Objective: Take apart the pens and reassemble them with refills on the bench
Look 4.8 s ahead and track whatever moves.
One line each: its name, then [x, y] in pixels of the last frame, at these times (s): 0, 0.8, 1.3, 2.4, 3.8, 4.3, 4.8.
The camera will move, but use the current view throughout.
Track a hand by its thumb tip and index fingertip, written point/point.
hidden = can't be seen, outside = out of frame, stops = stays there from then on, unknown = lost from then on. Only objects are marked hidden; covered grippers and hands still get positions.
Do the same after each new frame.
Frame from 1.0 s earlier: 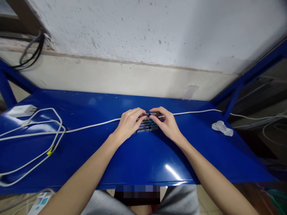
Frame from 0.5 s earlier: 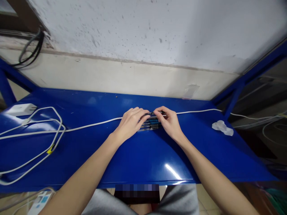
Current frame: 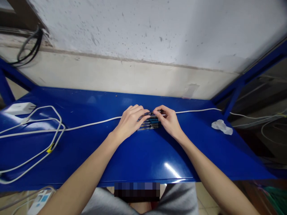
clear pen barrel: [147, 114] [145, 122] [146, 129] [137, 132] stops
grey and black pen top section: [153, 114] [157, 121] [156, 130] stops
left hand: [150, 116]/[149, 114] [152, 122]/[149, 124] [149, 130]/[147, 130] [136, 199]/[146, 183] [177, 184]/[178, 173] unknown
right hand: [154, 111]/[155, 116] [161, 107]/[162, 119] [162, 107]/[162, 118] [160, 108]/[162, 119] [159, 109]/[161, 119] [159, 110]/[161, 120] [156, 112]/[162, 120]

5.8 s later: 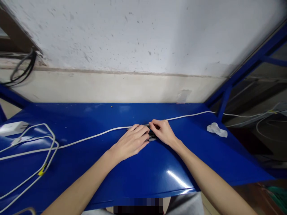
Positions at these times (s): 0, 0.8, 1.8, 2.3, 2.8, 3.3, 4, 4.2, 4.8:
left hand: [148, 141]/[147, 141] [151, 144]/[148, 140] [133, 126]/[138, 129] [135, 128]/[139, 130] [136, 125]/[138, 129] [136, 126]/[137, 131] [140, 127]/[136, 130] [139, 125]/[140, 122] [139, 125]/[139, 126]
right hand: [150, 123]/[155, 130] [149, 124]/[155, 132] [145, 126]/[145, 126] [143, 127]/[142, 129] [147, 125]/[142, 126] [144, 128]/[141, 128] [145, 127]/[142, 126] [147, 126]/[140, 124] [147, 125]/[144, 126]

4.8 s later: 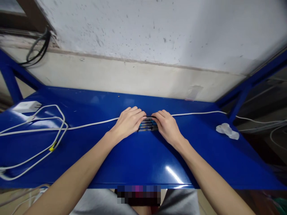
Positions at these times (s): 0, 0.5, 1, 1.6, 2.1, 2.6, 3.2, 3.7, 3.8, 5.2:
clear pen barrel: hidden hidden hidden [140, 122] [140, 146] [142, 152] [141, 157] [141, 158] [142, 156] [142, 150]
thin black pen refill: hidden [147, 115] [149, 112] [153, 113] [167, 114] [163, 152] [160, 162] [160, 156] stops
left hand: [146, 116]/[144, 118] [143, 114]/[141, 118] [140, 113]/[141, 117] [148, 120]/[145, 125] [156, 131]/[152, 130] [151, 136]/[145, 136] [149, 140]/[147, 143] [150, 139]/[146, 143] [150, 138]/[145, 141] [148, 134]/[144, 139]
right hand: [154, 117]/[150, 118] [155, 117]/[152, 119] [159, 112]/[159, 118] [151, 119]/[148, 124] [171, 104]/[171, 115] [154, 146]/[164, 156] [153, 152]/[152, 156] [156, 170]/[153, 173] [153, 168]/[151, 170] [154, 149]/[155, 147]

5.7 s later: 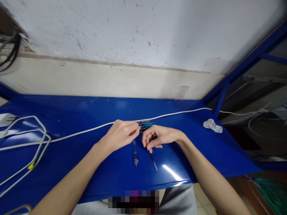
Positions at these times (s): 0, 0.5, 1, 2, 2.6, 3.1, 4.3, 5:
grey and black pen top section: hidden hidden hidden hidden [156, 149] [143, 153] stops
small pen spring: hidden hidden [144, 152] [138, 150] [138, 150] hidden hidden hidden
left hand: [138, 127]/[132, 134] [136, 125]/[130, 133] [136, 126]/[131, 134] [135, 125]/[133, 131] [134, 124]/[130, 131] [135, 124]/[129, 132] [133, 121]/[134, 124] [126, 119]/[126, 125]
right hand: [148, 151]/[146, 148] [145, 152]/[145, 150] [141, 152]/[142, 152] [151, 130]/[149, 135] [148, 140]/[149, 141] [149, 132]/[149, 130] [145, 115]/[148, 126] [133, 118]/[133, 119]

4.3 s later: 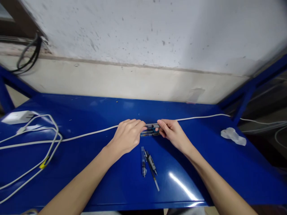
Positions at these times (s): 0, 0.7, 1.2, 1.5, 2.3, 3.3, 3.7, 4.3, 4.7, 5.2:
second clear pen barrel: [147, 126] [144, 125] [142, 124] [142, 125] [142, 124] [137, 118] [134, 116] [135, 117] stops
second grey and black pen top section: [155, 126] [150, 125] [147, 124] [147, 125] [148, 124] [153, 122] [160, 119] [159, 130] [153, 147] [152, 149]
left hand: [143, 125]/[143, 129] [135, 123]/[135, 130] [138, 123]/[135, 131] [140, 124]/[136, 131] [140, 123]/[136, 130] [142, 121]/[145, 119] [136, 116]/[137, 116] [135, 116]/[137, 119] [135, 116]/[138, 120] [135, 117]/[138, 121]
right hand: [157, 120]/[159, 132] [143, 123]/[142, 124] [146, 126]/[143, 124] [150, 124]/[145, 126] [152, 124]/[145, 124] [152, 121]/[149, 122] [156, 119]/[154, 120] [148, 136]/[148, 137] [145, 160]/[143, 160] [143, 157]/[141, 159]

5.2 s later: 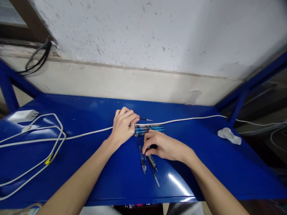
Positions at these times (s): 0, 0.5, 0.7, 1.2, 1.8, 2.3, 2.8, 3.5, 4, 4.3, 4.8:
second clear pen barrel: [137, 118] [137, 119] [138, 119] [138, 120] [135, 122] [141, 131] [128, 174] [137, 158] [137, 158] stops
second grey and black pen top section: [152, 147] hidden hidden hidden [158, 156] stops
second thin black pen refill: [145, 119] [145, 120] [146, 120] [146, 121] [145, 115] [156, 123] [148, 141] [149, 143] [150, 157] [151, 160] [150, 160]
left hand: [137, 117]/[139, 120] [138, 117]/[140, 121] [138, 118]/[140, 121] [138, 118]/[140, 121] [139, 119]/[140, 123] [148, 127]/[151, 124] [133, 147]/[128, 153] [150, 176]/[141, 153] [153, 176]/[148, 150] [151, 176]/[147, 150] [135, 104]/[139, 99]
right hand: [144, 155]/[142, 157] [143, 151]/[142, 156] [145, 150]/[143, 158] [145, 148]/[145, 158] [150, 146]/[153, 145] [165, 110]/[162, 116] [145, 129]/[149, 138] [145, 129]/[148, 138] [142, 138]/[148, 142] [143, 148]/[146, 144] [154, 132]/[156, 130]

